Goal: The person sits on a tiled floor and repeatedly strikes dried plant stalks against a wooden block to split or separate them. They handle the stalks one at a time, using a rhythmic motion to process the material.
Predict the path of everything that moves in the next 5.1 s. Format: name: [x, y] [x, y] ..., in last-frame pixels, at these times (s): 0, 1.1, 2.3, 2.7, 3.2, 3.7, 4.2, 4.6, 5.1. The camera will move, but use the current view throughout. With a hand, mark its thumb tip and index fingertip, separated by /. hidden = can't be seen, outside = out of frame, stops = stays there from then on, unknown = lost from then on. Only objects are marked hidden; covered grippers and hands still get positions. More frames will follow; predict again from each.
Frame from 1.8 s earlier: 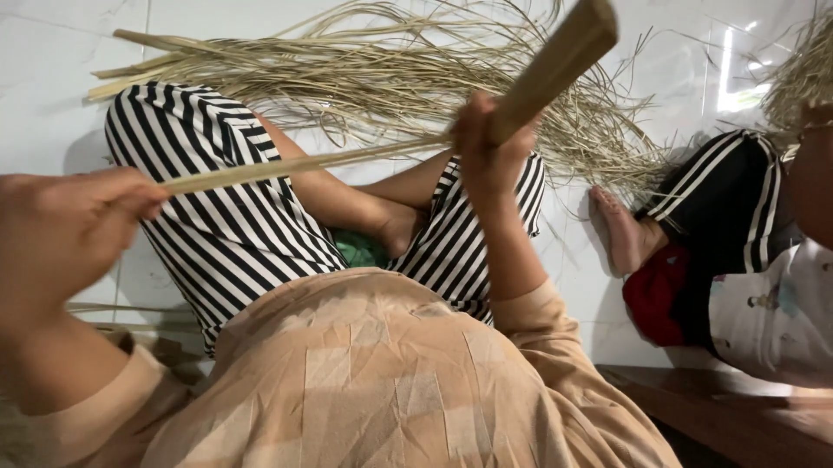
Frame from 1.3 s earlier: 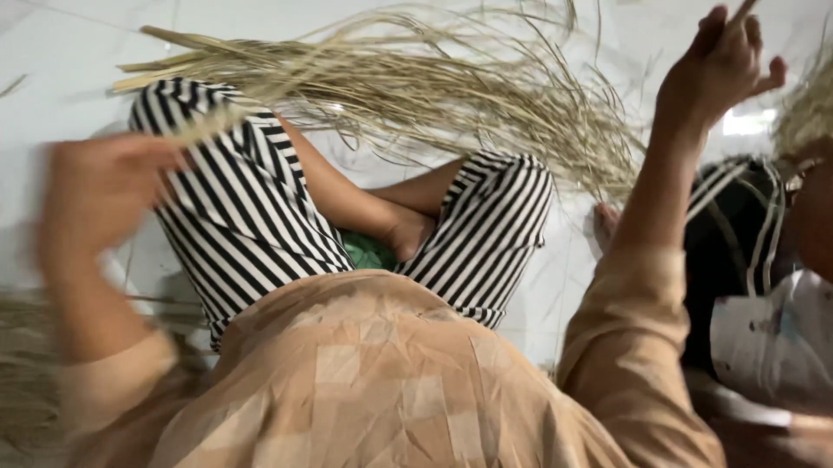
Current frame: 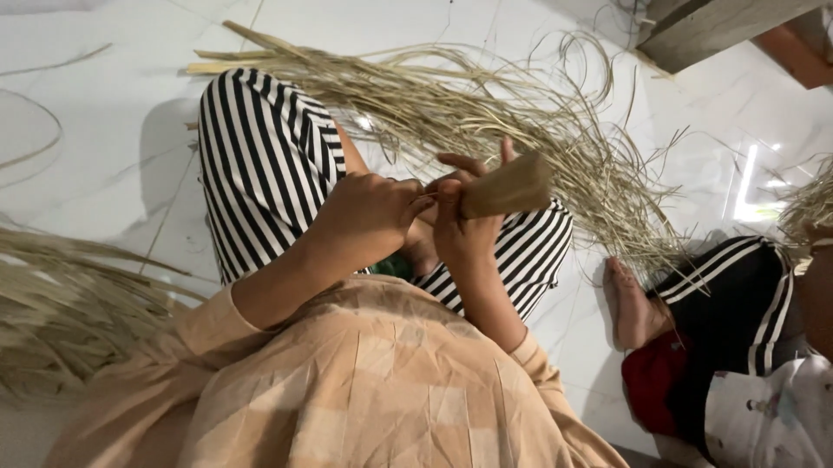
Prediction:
flat bamboo scraper stick: [484, 195] [518, 162] [428, 189] [552, 131] [408, 203] [519, 158] [536, 175] [553, 190] [443, 199]
small bunch of dried plant strips: [432, 194] [433, 200] [511, 199] [468, 209] [512, 202] [471, 216] [469, 222] [467, 229] [542, 234]
left hand: [413, 206]/[405, 212] [395, 220]/[382, 239] [405, 232]/[396, 250] [415, 250]/[406, 269] [384, 241]/[393, 243] [433, 246]/[413, 270] [421, 259]/[398, 289] [420, 249]/[413, 265] [422, 246]/[408, 254]
right hand: [440, 189]/[432, 193] [477, 171]/[478, 172] [427, 186]/[439, 204] [546, 121]/[555, 106] [411, 201]/[414, 218] [511, 150]/[509, 162] [594, 125]/[580, 167] [526, 187]/[513, 187] [453, 207]/[457, 226]

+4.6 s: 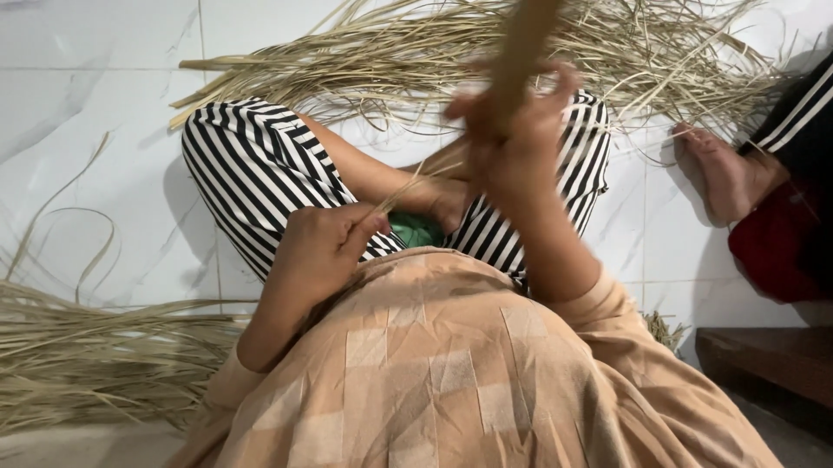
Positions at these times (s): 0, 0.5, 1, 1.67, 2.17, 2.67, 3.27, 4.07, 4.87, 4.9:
flat bamboo scraper stick: [501, 94] [369, 161] [519, 72] [597, 34] [433, 137] [446, 123] [461, 107] [291, 231] [385, 153] [342, 172]
small bunch of dried plant strips: [423, 178] [507, 151] [434, 176] [429, 170] [405, 189] [392, 166] [394, 177] [425, 120] [355, 191] [398, 120]
left hand: [383, 218]/[387, 235] [387, 213]/[377, 226] [386, 232]/[383, 262] [364, 214]/[365, 249] [374, 216]/[365, 243] [350, 222]/[349, 251] [318, 232]/[325, 258] [334, 225]/[334, 204] [323, 221]/[314, 233] [325, 224]/[316, 226]
right hand: [467, 104]/[454, 110] [380, 166]/[401, 182] [500, 45]/[513, 63] [605, 9]/[576, 3] [430, 120]/[430, 127] unknown

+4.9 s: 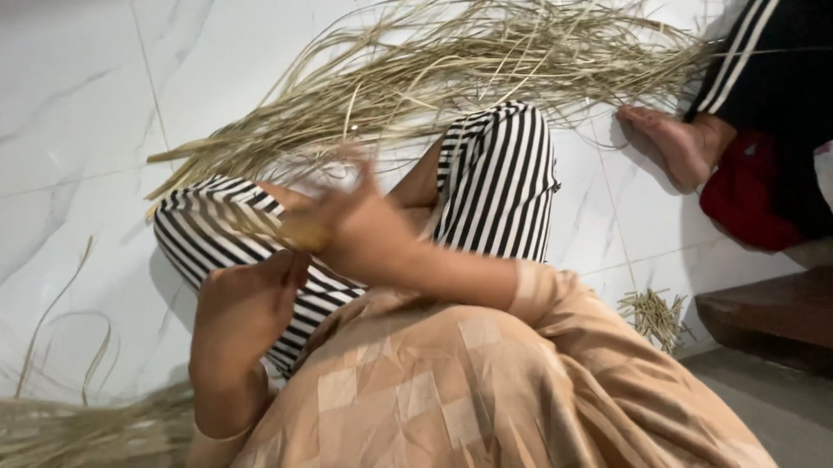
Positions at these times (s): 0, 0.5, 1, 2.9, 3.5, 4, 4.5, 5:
flat bamboo scraper stick: [286, 227] [393, 127] [270, 306] hidden [343, 142] [452, 52] [298, 149] [479, 74]
small bunch of dried plant strips: [332, 169] [321, 219] [325, 190] [262, 246] [303, 241] [302, 224] [405, 89] [361, 145]
left hand: [289, 277]/[283, 280] [230, 308]/[229, 325] [286, 304]/[282, 286] [205, 328]/[218, 346] [199, 340]/[214, 354] [153, 357]/[164, 385] [339, 190]/[339, 184] [325, 197]/[341, 207]
right hand: [300, 245]/[304, 231] [390, 115]/[384, 134] [275, 257]/[281, 237] [497, 9]/outside [344, 152]/[340, 158] [430, 59]/[440, 80] [323, 151]/[343, 148] [439, 75]/[420, 75]

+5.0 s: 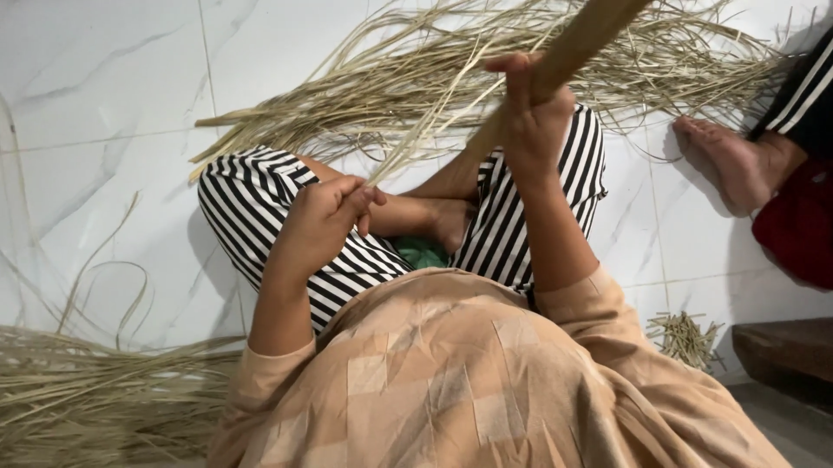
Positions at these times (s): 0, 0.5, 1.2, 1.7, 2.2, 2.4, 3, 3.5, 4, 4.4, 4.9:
flat bamboo scraper stick: [549, 75] [402, 178] [399, 172] [517, 43] [365, 195] [481, 70] [412, 157] [457, 110] [580, 74] [376, 160] [522, 69]
small bunch of dried plant strips: [414, 137] [495, 107] [462, 113] [418, 195] [432, 142] [392, 190] [394, 198] [410, 188] [351, 211] [346, 169] [380, 171]
left hand: [371, 186]/[385, 197] [376, 204]/[390, 204] [380, 203]/[387, 204] [352, 229]/[365, 244] [356, 205]/[366, 215] [348, 213]/[362, 232] [382, 199]/[391, 213] [381, 212]/[367, 246] [318, 223]/[332, 227] [363, 190]/[360, 209] [327, 222]/[340, 229]
right hand: [507, 72]/[485, 70] [384, 174]/[400, 164] [396, 149]/[407, 158] [522, 30]/[526, 9] [361, 196]/[381, 190] [479, 65]/[487, 72] [393, 178]/[408, 181] [436, 115]/[441, 118] outside/[604, 28] [361, 179]/[375, 180] [522, 50]/[528, 46]

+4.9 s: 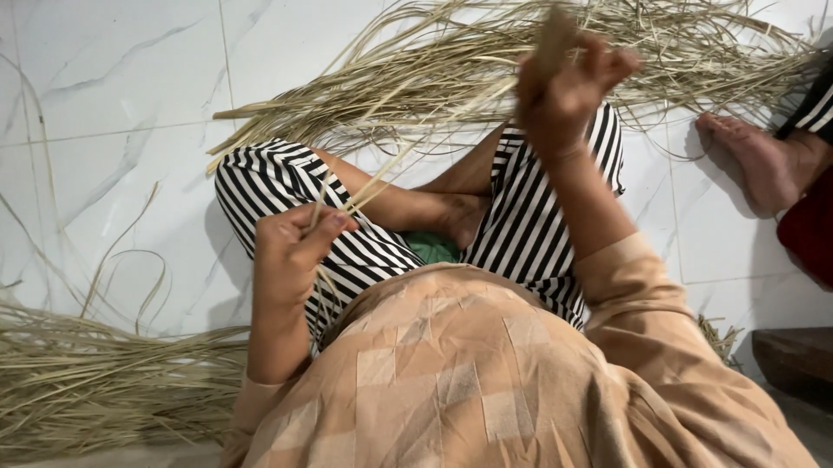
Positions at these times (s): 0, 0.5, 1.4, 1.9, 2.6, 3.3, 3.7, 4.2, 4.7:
flat bamboo scraper stick: [544, 65] [496, 93] [562, 54] [566, 42] [505, 84] [475, 112] [460, 106] [455, 116] [465, 134]
small bunch of dried plant strips: [397, 166] [367, 190] [414, 163] [379, 161] [400, 164] [398, 174] [391, 182] [385, 177] [400, 182]
left hand: [343, 217]/[356, 224] [354, 202]/[355, 215] [344, 206]/[343, 199] [342, 202]/[334, 189] [336, 189]/[340, 193] [346, 196]/[342, 194] [354, 194]/[351, 189] [351, 198]/[318, 147] [386, 195]/[383, 183]
right hand: [544, 45]/[550, 41] [492, 75]/[492, 88] [541, 52]/[526, 81] [533, 51]/[522, 76] [474, 115]/[474, 118] [447, 142]/[447, 137] [424, 140]/[449, 145] [426, 137]/[436, 137] [437, 152]/[451, 147]

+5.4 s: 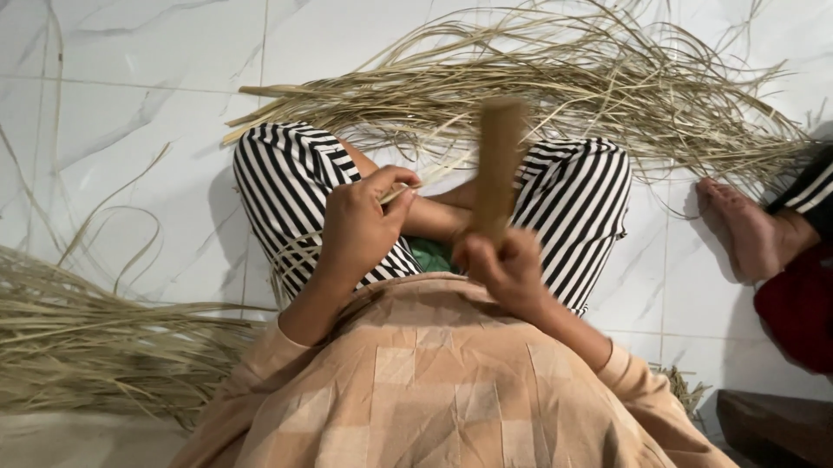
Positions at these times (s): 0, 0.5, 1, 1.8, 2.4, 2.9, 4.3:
flat bamboo scraper stick: [495, 182] [410, 184] [582, 97] [448, 174] [788, 96] [598, 97] hidden
small bunch of dried plant strips: [423, 179] [421, 210] [460, 206] [437, 207] [413, 200] [415, 186] [342, 186]
left hand: [415, 197]/[424, 184] [421, 206]/[426, 206] [415, 223]/[425, 219] [437, 210]/[436, 206] [342, 188]/[344, 197] [389, 176]/[392, 186] [280, 123]/[284, 135]
right hand: [466, 234]/[462, 258] [417, 187]/[439, 200] [570, 101]/[575, 127] [445, 179]/[461, 189] [793, 76]/outside [654, 109]/[650, 82] [817, 121]/[800, 131]

